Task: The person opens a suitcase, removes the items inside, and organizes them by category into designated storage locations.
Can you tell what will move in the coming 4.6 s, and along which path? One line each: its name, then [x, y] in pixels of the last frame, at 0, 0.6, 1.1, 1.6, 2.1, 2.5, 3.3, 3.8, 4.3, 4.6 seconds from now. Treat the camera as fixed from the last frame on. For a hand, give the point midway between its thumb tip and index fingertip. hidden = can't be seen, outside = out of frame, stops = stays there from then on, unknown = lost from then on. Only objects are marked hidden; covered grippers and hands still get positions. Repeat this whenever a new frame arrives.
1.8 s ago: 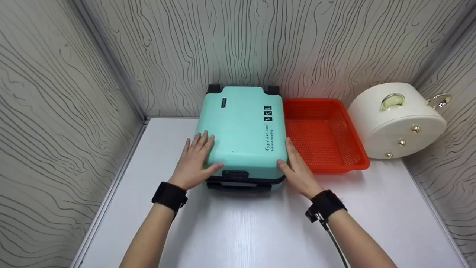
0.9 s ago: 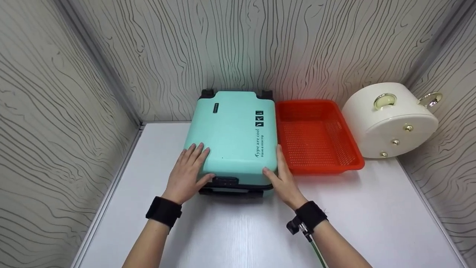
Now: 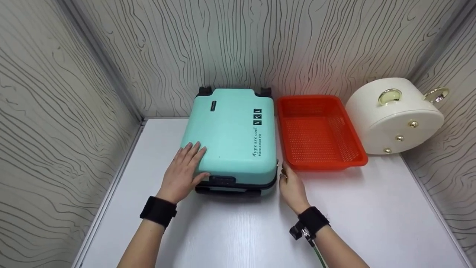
left hand: [213, 167] [213, 167] [260, 178] [260, 177] unknown
right hand: [287, 174] [278, 178] [280, 180] [283, 182] [286, 186] [286, 190] [278, 201] stops

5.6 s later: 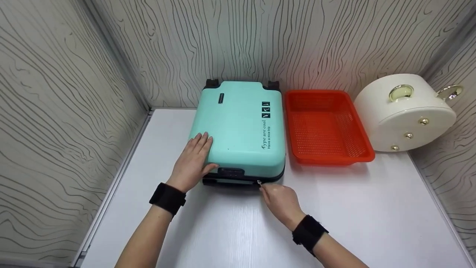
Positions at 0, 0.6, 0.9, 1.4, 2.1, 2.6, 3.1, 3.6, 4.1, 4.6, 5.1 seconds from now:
right hand: [267, 197] [255, 195] [250, 194] [241, 194] [230, 196] [223, 197] [215, 191] [215, 194] [238, 186] [256, 163] unknown

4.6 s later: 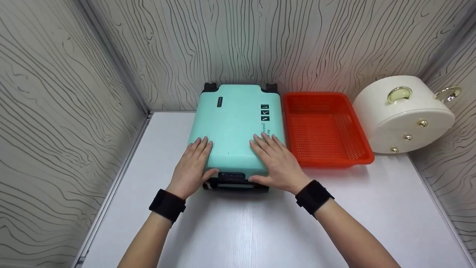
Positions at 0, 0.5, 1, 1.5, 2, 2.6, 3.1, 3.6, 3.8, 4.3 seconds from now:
left hand: [220, 162] [219, 163] [209, 190] [213, 193] [211, 193] [210, 193] [203, 192] [195, 188] [192, 185] [189, 177]

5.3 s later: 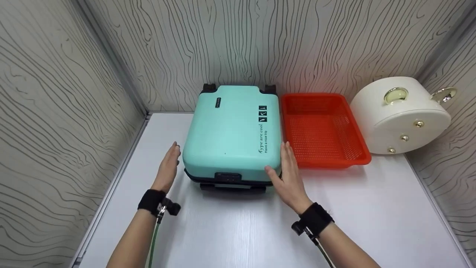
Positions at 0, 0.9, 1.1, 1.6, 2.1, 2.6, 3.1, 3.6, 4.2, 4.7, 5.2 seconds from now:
mint green suitcase: [234, 136] [230, 141] [227, 141] [224, 142] [225, 141] [226, 141] [227, 140] [226, 138] stops
left hand: [184, 152] [195, 167] [198, 172] [214, 183] [196, 162] [171, 131] [171, 131] [176, 138] [185, 151] [192, 156] [266, 194]
right hand: [279, 160] [283, 151] [283, 144] [286, 129] [285, 131] [243, 176] [244, 175] [260, 158] [275, 139] [278, 134] [273, 139]

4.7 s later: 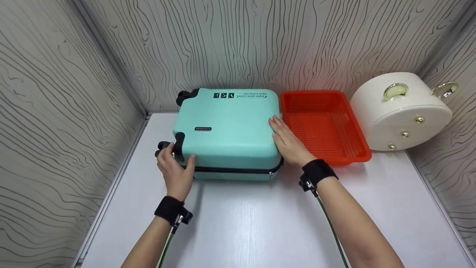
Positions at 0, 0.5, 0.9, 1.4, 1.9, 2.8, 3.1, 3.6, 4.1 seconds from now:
left hand: [191, 156] [266, 192] [281, 191] [278, 185] [274, 187] [262, 188] [260, 187] [255, 184] [246, 183]
right hand: [277, 133] [272, 137] [271, 138] [268, 142] unknown

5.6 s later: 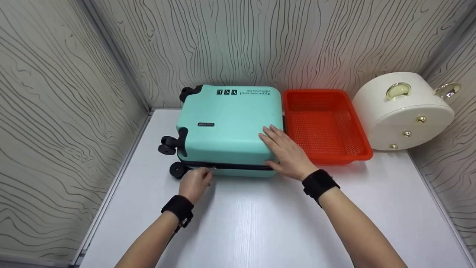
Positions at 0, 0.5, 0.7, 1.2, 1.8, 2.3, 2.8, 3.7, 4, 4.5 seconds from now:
left hand: [218, 178] [205, 177] [202, 176] [195, 176] [189, 174] [183, 170] [180, 164] [191, 123] [198, 125] [199, 131]

